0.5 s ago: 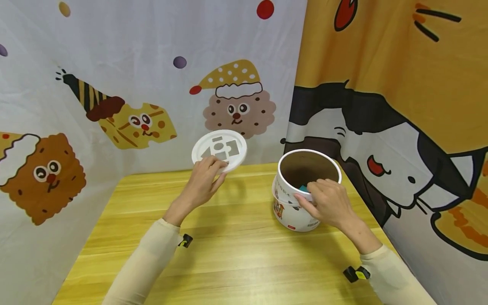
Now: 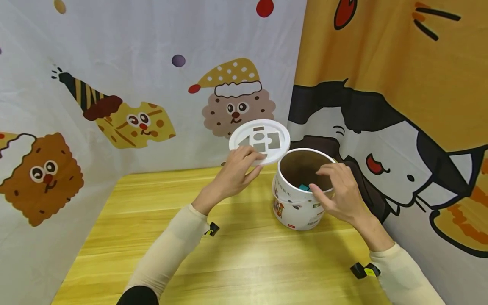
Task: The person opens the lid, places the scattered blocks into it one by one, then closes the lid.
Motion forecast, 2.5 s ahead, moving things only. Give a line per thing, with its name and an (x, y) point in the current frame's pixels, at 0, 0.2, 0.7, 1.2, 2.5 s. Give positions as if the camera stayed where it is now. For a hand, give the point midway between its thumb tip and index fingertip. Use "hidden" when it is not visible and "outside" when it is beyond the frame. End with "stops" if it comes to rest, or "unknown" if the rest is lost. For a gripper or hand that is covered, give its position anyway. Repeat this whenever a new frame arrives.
white round lid with shape cutouts: (259, 141) (277, 142) (305, 160) (310, 168) hidden
left hand: (265, 163) (281, 165) (305, 181) (313, 190) unknown
right hand: (317, 180) (326, 170) (335, 159) (333, 166) unknown

